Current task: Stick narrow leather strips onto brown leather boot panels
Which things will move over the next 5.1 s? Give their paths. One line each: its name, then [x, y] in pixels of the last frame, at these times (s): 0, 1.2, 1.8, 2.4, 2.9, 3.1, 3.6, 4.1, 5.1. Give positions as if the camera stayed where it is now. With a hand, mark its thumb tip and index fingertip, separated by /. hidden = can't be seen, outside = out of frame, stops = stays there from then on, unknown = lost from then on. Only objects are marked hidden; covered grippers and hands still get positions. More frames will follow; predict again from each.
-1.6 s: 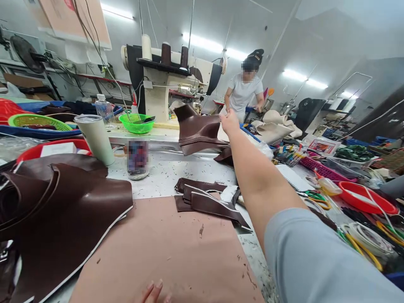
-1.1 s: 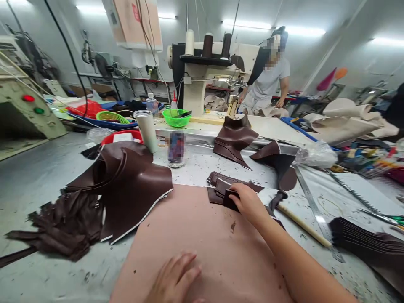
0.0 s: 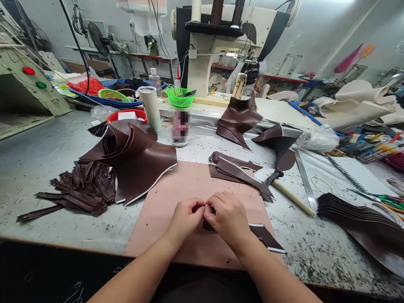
tape-edged narrow leather strip: [252, 234] [224, 222] [240, 182] [240, 189] stops
brown leather boot panel: [144, 164] [144, 164] [144, 164] [144, 164] [141, 160] [147, 162] [163, 178] [156, 183] [155, 184]
left hand: [206, 208]/[211, 210] [203, 206]/[194, 209] [213, 175]/[211, 168] [134, 195]/[121, 185] [132, 192]/[122, 181] [131, 191]/[125, 184] [148, 212]/[149, 208] [146, 219]/[148, 214] [147, 222]/[146, 220]
right hand: [210, 204]/[207, 209] [291, 231]/[301, 246] [281, 206]/[278, 204] [208, 193]/[203, 187] [168, 163]/[163, 161] [181, 163]/[177, 161] [151, 220]/[148, 223] [145, 228]/[146, 234] [147, 229]/[149, 232]

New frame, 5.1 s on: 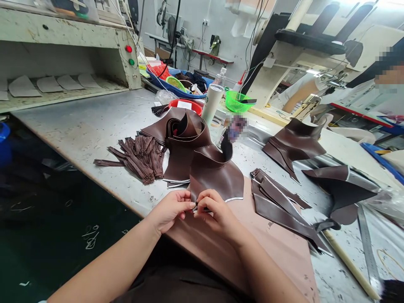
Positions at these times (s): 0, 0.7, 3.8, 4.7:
curved brown leather strip: hidden hidden outside [201, 227]
left hand: [201, 206]/[195, 203] [201, 206]/[194, 205] [192, 206]/[193, 196] [177, 244]/[185, 232]
right hand: [195, 212]/[198, 216] [198, 211]/[194, 216] [336, 284]/[333, 289] [194, 217]/[196, 223]

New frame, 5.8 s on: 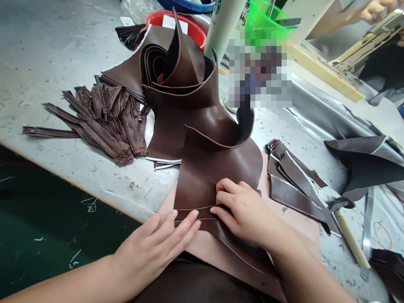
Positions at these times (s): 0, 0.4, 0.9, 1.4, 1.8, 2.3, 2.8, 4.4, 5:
tape-edged narrow leather strip: [300, 202] [300, 202] [300, 202] [300, 202] [300, 202] [283, 186] [282, 228] [294, 271] [262, 261]
brown leather boot panel: [218, 168] [218, 168] [218, 168] [218, 168] [218, 168] [218, 168] [218, 168] [344, 155] [283, 186]
curved brown leather strip: [230, 238] [233, 225] [241, 228] [245, 223] [246, 226] [239, 220] [223, 211] [361, 215] [303, 229]
left hand: [178, 241]/[198, 227] [194, 245]/[203, 225] [212, 225]/[215, 215] [213, 208]/[223, 205] [219, 210]/[235, 202] [222, 201]/[235, 202] [230, 147]/[243, 114] [401, 107]/outside [245, 286]/[254, 265]
right hand: [213, 206]/[218, 210] [242, 199]/[248, 208] [238, 196]/[246, 200] [260, 189]/[259, 196] [258, 187]/[260, 194] [285, 162]/[292, 168] [288, 227]/[278, 207] [326, 207]/[303, 212] [276, 232]/[269, 250]

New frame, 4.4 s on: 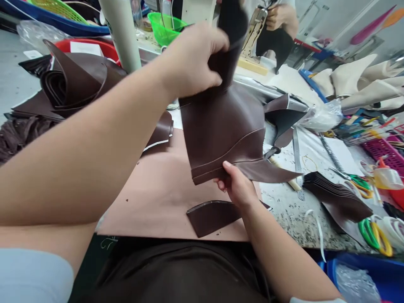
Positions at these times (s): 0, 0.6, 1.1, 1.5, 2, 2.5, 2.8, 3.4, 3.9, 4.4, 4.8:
tape-edged narrow leather strip: [215, 217] [208, 224] [208, 224] [208, 223] [211, 220] [224, 215] [229, 214] [226, 216] [228, 212] [238, 208] [244, 203]
brown leather boot panel: [222, 122] [210, 160] [210, 161] [209, 161] [208, 161] [206, 158] [210, 159] [213, 159] [216, 158] [214, 155] [217, 153]
curved brown leather strip: [246, 158] [239, 186] [238, 185] [235, 186] [231, 187] [229, 184] [227, 184] [227, 186] [226, 183] [223, 179] [223, 177]
left hand: [217, 84]/[223, 65] [193, 249]/[199, 229] [192, 245]/[199, 228] [190, 246]/[199, 227] [195, 242]/[201, 223] [205, 239]/[208, 219] [209, 236]/[215, 209] [206, 236]/[215, 210] [210, 236]/[215, 209] [219, 238]/[227, 206] [228, 241]/[231, 209]
right hand: [222, 162]/[219, 172] [206, 196]/[209, 212] [205, 196]/[209, 213] unknown

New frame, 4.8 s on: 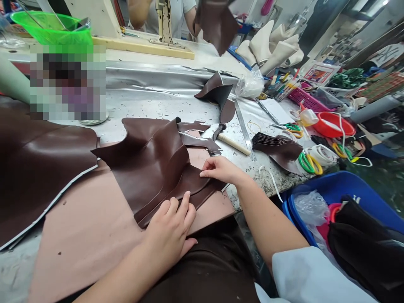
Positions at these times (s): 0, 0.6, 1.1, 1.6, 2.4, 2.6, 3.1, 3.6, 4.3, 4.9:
tape-edged narrow leather strip: [203, 194] [214, 187] [187, 130] [162, 79] hidden hidden hidden hidden hidden hidden
brown leather boot panel: [150, 162] [145, 162] [146, 169] [160, 51] [162, 80] stops
curved brown leather strip: [182, 177] [179, 178] [168, 183] [167, 65] hidden hidden hidden hidden hidden hidden
tape-edged narrow leather strip: hidden hidden hidden [173, 138] [166, 202] [170, 210] [199, 217] [196, 224] [202, 222] [176, 230]
left hand: [195, 239]/[191, 207] [212, 230]/[210, 192] [213, 233]/[213, 193] [145, 222]/[151, 203] [138, 196]/[141, 199] [145, 209]/[148, 211] [141, 226]/[147, 231] [150, 223]/[150, 228] [155, 230]/[154, 234] [131, 235]/[128, 239]
right hand: [200, 175]/[204, 175] [209, 176]/[215, 170] [161, 147]/[156, 134] [174, 5]/[184, 2] [154, 191]/[148, 193] [150, 204]/[147, 206] [140, 221]/[145, 229] [156, 220]/[152, 225] [158, 227]/[151, 231] [210, 199]/[206, 202]

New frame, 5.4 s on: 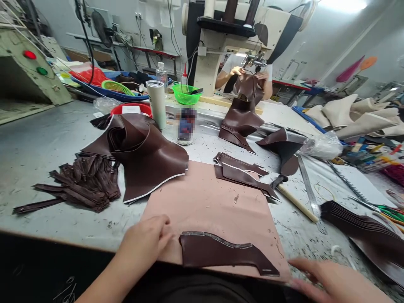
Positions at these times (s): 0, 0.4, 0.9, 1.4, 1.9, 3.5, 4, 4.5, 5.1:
brown leather boot panel: [151, 162] [150, 163] [163, 162] [178, 180] [173, 180] [232, 158] [232, 158] [197, 169] [189, 176]
curved brown leather strip: hidden hidden hidden hidden hidden hidden [367, 203] [310, 226] [186, 215]
left hand: [166, 228]/[166, 226] [131, 203]/[124, 192] [132, 198]/[129, 190] [145, 206]/[146, 200] [152, 208]/[149, 204] unknown

